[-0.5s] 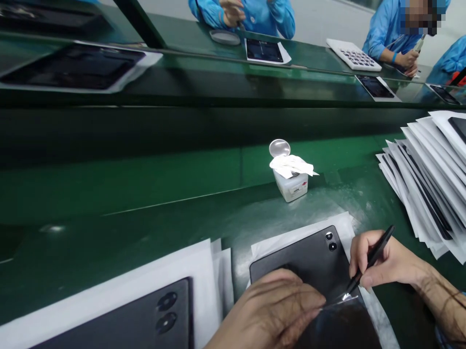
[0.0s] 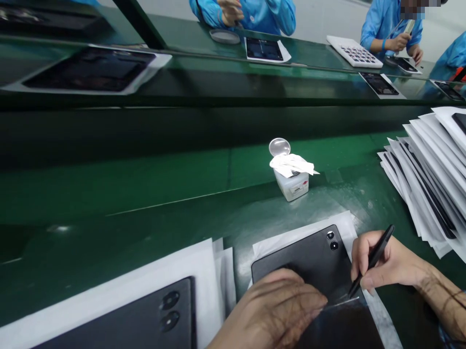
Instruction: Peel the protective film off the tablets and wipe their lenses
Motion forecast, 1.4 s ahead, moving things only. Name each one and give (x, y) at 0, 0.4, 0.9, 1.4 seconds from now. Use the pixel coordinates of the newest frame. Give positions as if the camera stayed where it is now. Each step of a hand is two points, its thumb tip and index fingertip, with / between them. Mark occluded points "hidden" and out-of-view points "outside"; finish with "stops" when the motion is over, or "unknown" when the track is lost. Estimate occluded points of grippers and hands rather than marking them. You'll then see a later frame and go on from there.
black tweezers: (372, 260) (375, 259) (366, 225) hidden
right hand: (362, 299)/(365, 274) (361, 293)/(368, 273) (344, 234)/(354, 235) unknown

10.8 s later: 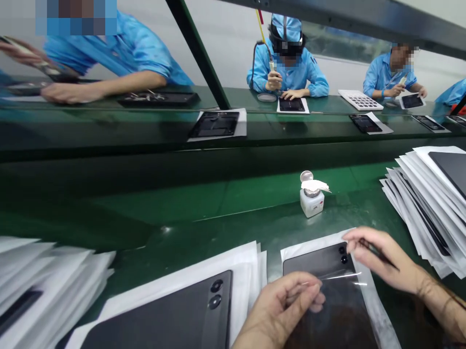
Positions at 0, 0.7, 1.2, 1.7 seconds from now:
black tweezers: (379, 255) (385, 306) (385, 271) (377, 283)
clear plastic film sheet: (341, 289) (346, 302) (342, 309) (346, 309)
left hand: (316, 285)/(318, 291) (336, 306)/(342, 286) (337, 303)/(339, 304) (338, 306)/(341, 314)
right hand: (352, 253)/(341, 243) (347, 304)/(345, 284) (390, 273)/(364, 276) (358, 304)/(367, 301)

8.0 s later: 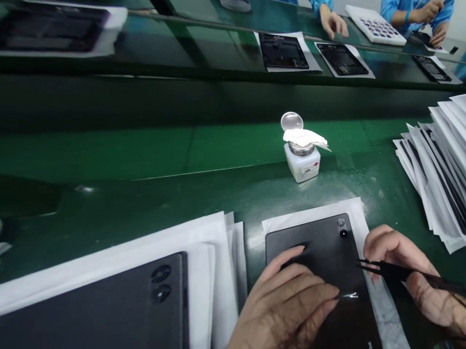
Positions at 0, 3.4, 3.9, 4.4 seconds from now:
black tweezers: (408, 275) (391, 234) (368, 258) (373, 243)
clear plastic film sheet: (345, 301) hidden (335, 299) (332, 301)
right hand: (403, 290)/(372, 269) (369, 230)/(367, 226) (353, 250)/(336, 237) (369, 233)/(346, 221)

